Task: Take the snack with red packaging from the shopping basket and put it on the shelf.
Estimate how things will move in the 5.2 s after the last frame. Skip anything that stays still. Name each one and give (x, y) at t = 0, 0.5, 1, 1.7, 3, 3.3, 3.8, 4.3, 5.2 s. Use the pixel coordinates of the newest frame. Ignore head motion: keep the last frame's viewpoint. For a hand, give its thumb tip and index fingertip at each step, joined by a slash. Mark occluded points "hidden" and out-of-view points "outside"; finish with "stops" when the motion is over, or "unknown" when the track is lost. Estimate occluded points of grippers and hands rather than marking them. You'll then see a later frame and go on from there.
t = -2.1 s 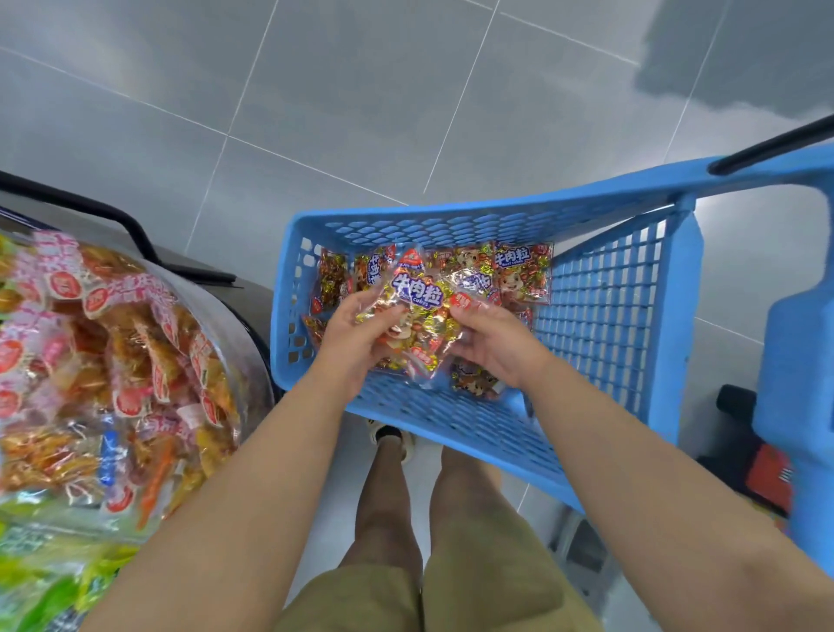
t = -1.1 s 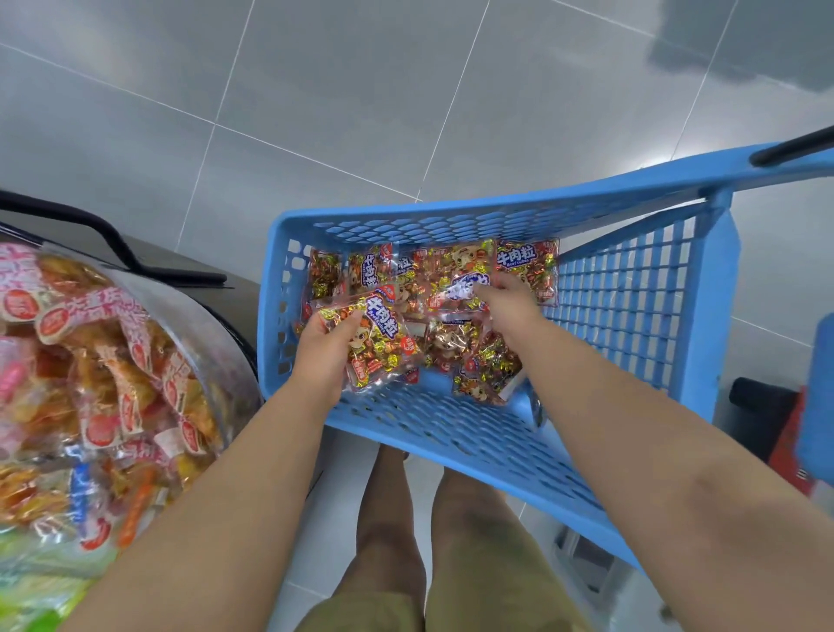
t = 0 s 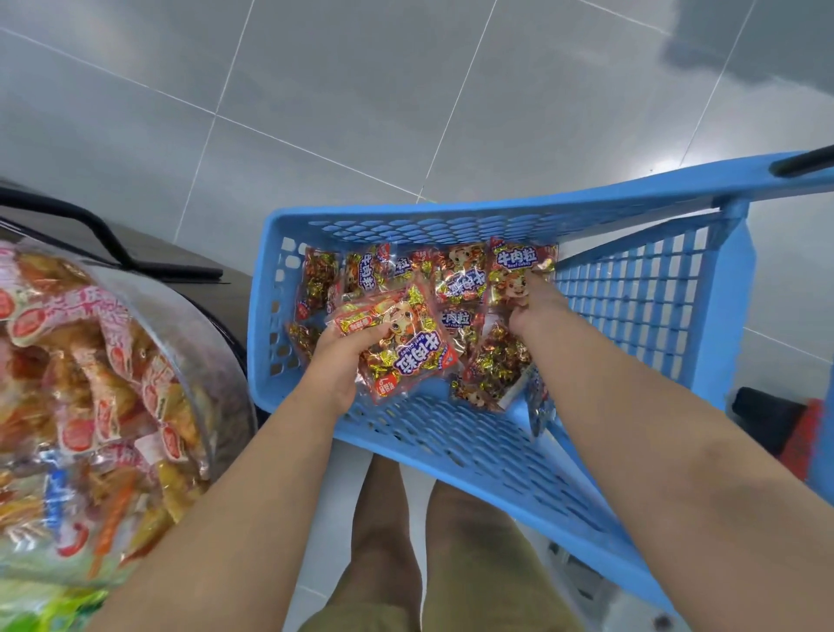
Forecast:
red beef snack packet: (397, 339) (369, 338) (94, 416) outside outside outside outside outside outside
red beef snack packet: (520, 272) (488, 292) (136, 331) hidden outside outside outside outside outside
left hand: (387, 328)/(377, 312) (358, 318)/(350, 309) (45, 372)/(106, 329) unknown
right hand: (523, 276)/(517, 281) (499, 297)/(498, 301) (176, 321)/(246, 242) outside outside outside outside outside outside

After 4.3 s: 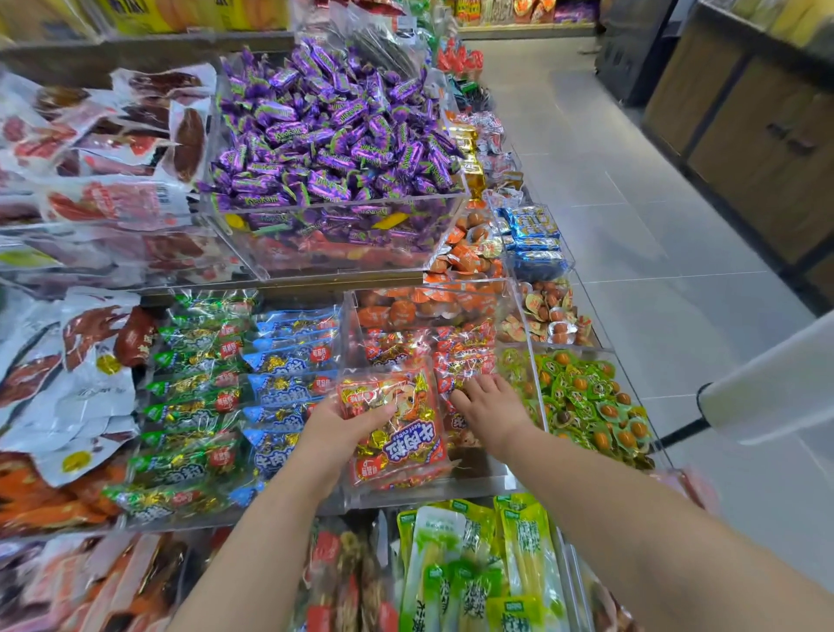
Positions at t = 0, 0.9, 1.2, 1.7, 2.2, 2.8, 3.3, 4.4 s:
red beef snack packet: hidden hidden hidden (413, 369) (390, 393) (382, 405) (389, 405) (474, 432)
red beef snack packet: (392, 426) (396, 428) (411, 423) (457, 391) (474, 405) (466, 420) (466, 420) hidden
left hand: (396, 409)/(384, 395) (402, 412)/(387, 392) (429, 395)/(384, 373) (440, 369)/(400, 357) (374, 367)/(354, 355) (370, 378)/(358, 366) (352, 370)/(343, 366) (443, 498)/(440, 482)
right hand: (485, 425)/(456, 391) (457, 430)/(449, 362) (448, 359)/(454, 335) (446, 392)/(455, 385) (500, 417)/(476, 396) (478, 430)/(447, 379) (473, 437)/(451, 373) (504, 435)/(489, 415)

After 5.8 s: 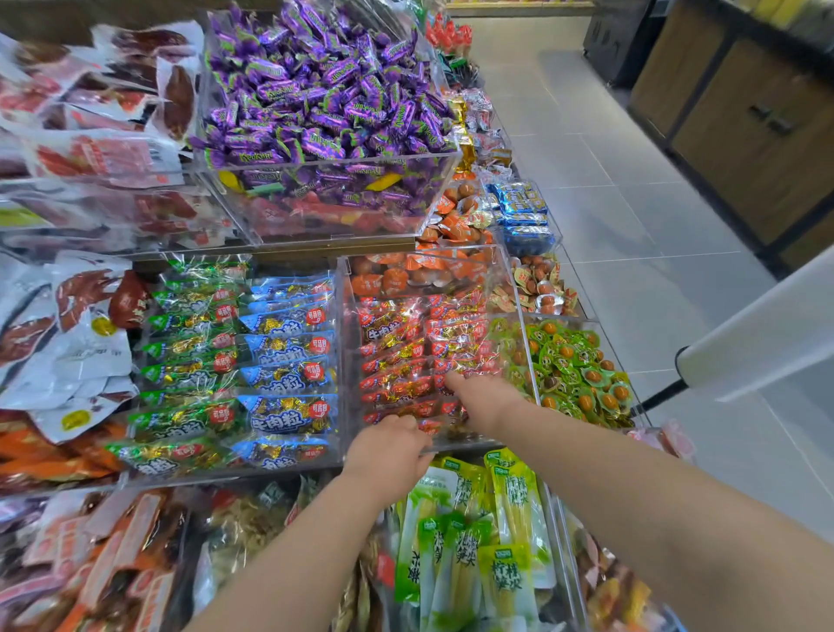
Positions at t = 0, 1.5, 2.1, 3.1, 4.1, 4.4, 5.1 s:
red beef snack packet: hidden hidden (731, 618) hidden (676, 598) (726, 623) outside
left hand: (432, 447)/(426, 443) (680, 539)/(663, 525) outside outside/(790, 624) outside/(686, 598) (718, 614)/(743, 608) outside
right hand: (478, 410)/(455, 384) (764, 531)/(751, 519) outside outside outside outside outside

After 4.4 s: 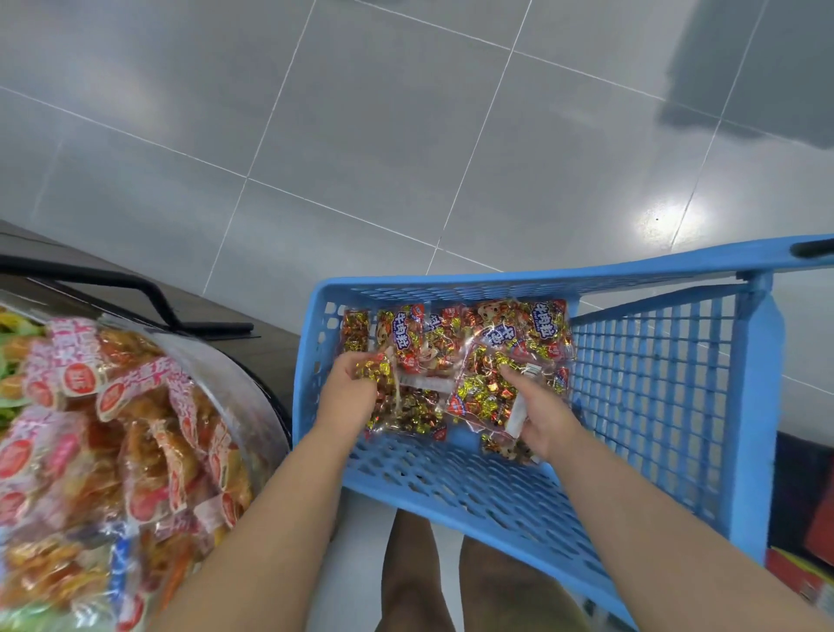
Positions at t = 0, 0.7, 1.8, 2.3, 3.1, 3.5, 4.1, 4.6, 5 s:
red beef snack packet: (493, 388) (502, 385) hidden hidden hidden hidden outside outside hidden
red beef snack packet: (378, 384) (470, 395) (486, 390) (412, 427) outside outside outside outside outside
red beef snack packet: (400, 337) (400, 337) (389, 339) (265, 424) outside outside hidden hidden hidden
left hand: (366, 388)/(377, 354) (491, 433)/(475, 360) (395, 357)/(382, 328) (277, 430)/(272, 411) outside unknown
right hand: (493, 364)/(510, 374) (471, 371)/(492, 367) (485, 384)/(499, 367) (390, 435)/(426, 377) outside unknown

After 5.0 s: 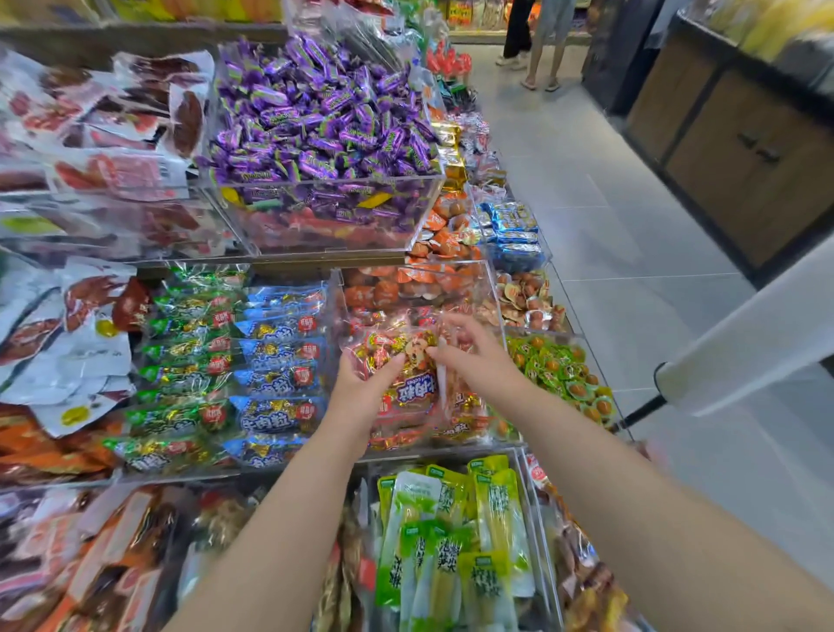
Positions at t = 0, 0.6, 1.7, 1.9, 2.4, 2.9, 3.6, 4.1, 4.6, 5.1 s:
red beef snack packet: (450, 365) (446, 378) (446, 416) (443, 412) (448, 414) stops
red beef snack packet: (397, 369) (378, 380) (380, 371) (380, 367) (382, 375) (379, 368) (379, 350) (386, 307) (370, 297) (365, 293)
red beef snack packet: hidden hidden hidden hidden hidden hidden hidden (320, 331) (337, 342) (337, 344)
left hand: (401, 352)/(348, 342) (384, 357)/(346, 347) (386, 362)/(358, 337) (387, 365)/(361, 340) (387, 366)/(356, 341) (380, 351)/(332, 332) (386, 338)/(335, 329) (340, 334)/(320, 319) (347, 342)/(331, 325) (352, 341)/(327, 320)
right hand: (424, 347)/(430, 317) (434, 382)/(465, 336) (456, 428)/(428, 407) (461, 422)/(433, 401) (469, 414)/(462, 419) (410, 382)/(417, 374) (393, 357)/(394, 363) (399, 316)/(405, 295) (396, 305)/(377, 282) (383, 299)/(384, 263)

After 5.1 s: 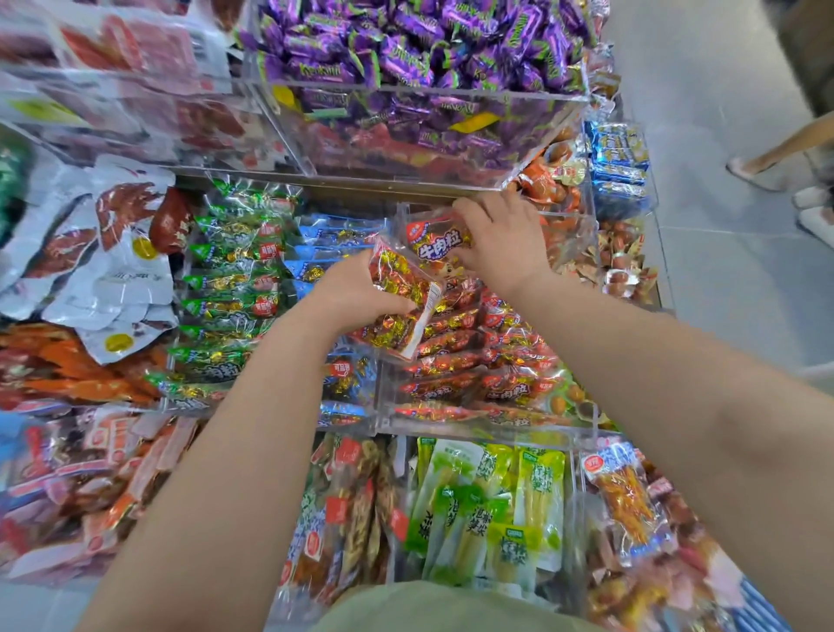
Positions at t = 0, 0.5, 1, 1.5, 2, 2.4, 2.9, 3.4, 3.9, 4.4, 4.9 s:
red beef snack packet: (397, 301) (398, 304) (400, 306) (444, 287) (454, 315) (470, 298) (447, 260) (439, 254) (445, 250) (440, 248) (450, 248)
left hand: (417, 303)/(388, 268) (415, 302)/(396, 273) (414, 298)/(396, 270) (438, 269)/(442, 262) (461, 280)/(475, 293) (449, 306)/(438, 304) (397, 316)/(379, 281) (395, 301)/(379, 299) (393, 300)/(379, 301) (390, 308)/(377, 299) (390, 311)/(377, 305)
right hand: (456, 250)/(464, 204) (445, 279)/(431, 223) (439, 261)/(435, 203) (465, 289)/(459, 284) (481, 300)/(485, 271) (491, 294)/(510, 265) (455, 292)/(454, 210) (448, 287)/(444, 206) (447, 269)/(443, 212) (439, 269)/(427, 185) (462, 257)/(517, 220)

